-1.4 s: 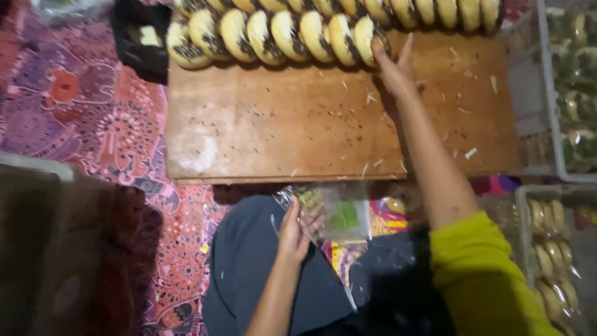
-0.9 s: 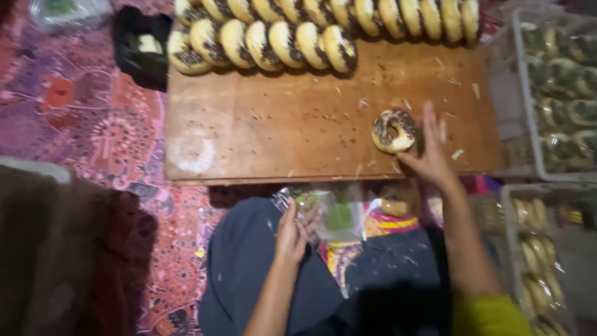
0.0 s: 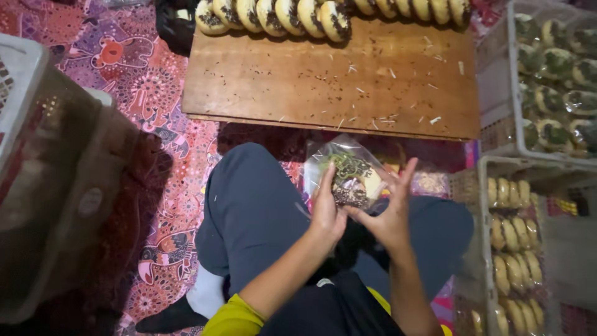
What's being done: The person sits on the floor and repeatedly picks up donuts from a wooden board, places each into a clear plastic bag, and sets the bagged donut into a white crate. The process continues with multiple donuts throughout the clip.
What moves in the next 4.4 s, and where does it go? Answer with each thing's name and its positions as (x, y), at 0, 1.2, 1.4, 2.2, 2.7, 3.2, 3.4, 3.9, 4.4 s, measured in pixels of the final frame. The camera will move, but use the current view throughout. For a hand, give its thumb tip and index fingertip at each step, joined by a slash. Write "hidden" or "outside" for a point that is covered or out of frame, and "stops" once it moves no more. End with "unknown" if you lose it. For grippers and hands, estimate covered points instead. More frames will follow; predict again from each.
chocolate sprinkle donut: (354, 184) (357, 269) (338, 255) (287, 216) (258, 213) (400, 163) stops
clear plastic bag with green print: (345, 170) (359, 255) (339, 249) (292, 217) (259, 214) (396, 167) (395, 173) (394, 167) (394, 167)
clear plastic bag with green print: hidden hidden hidden hidden hidden hidden hidden (372, 189) (366, 200)
left hand: (327, 168)/(337, 160) (358, 238)/(364, 230) (330, 242)/(344, 236) (256, 196)/(264, 188) (243, 227)/(238, 220) (338, 194)/(337, 182) (360, 187)/(356, 179) (361, 185)/(361, 183) (351, 178)/(354, 179)
right hand: (351, 212)/(419, 164) (394, 223)/(399, 219) (407, 222)/(424, 181) (308, 184)/(298, 188) (286, 207)/(288, 206) (404, 164)/(413, 161) (400, 163)/(420, 160) (369, 193)/(374, 169) (405, 186)/(387, 203)

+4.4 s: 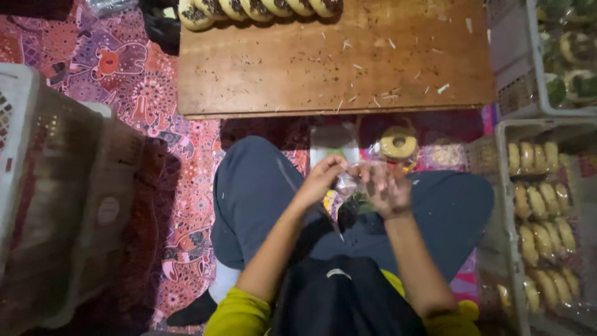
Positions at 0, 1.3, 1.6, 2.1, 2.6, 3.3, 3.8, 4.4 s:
chocolate and cheese sprinkle donut: (326, 6) (340, 43) (347, 56) (363, 180) (389, 187) (389, 181) (359, 167) (361, 211)
clear plastic bag with green print: (362, 185) (294, 130) (299, 137) (333, 153) (355, 158) (363, 158) (365, 162) (364, 195)
left hand: (345, 164)/(348, 164) (276, 135)/(290, 132) (282, 139)/(295, 131) (321, 153)/(331, 146) (350, 162)/(350, 150) (369, 174)/(352, 148) (358, 165)/(363, 161) (344, 179)/(355, 176)
right hand: (399, 167)/(382, 186) (368, 76)/(398, 31) (339, 84)/(394, 40) (357, 190)/(422, 141) (366, 192)/(445, 150) (375, 191)/(436, 145) (369, 191)/(432, 142) (389, 171)/(386, 163)

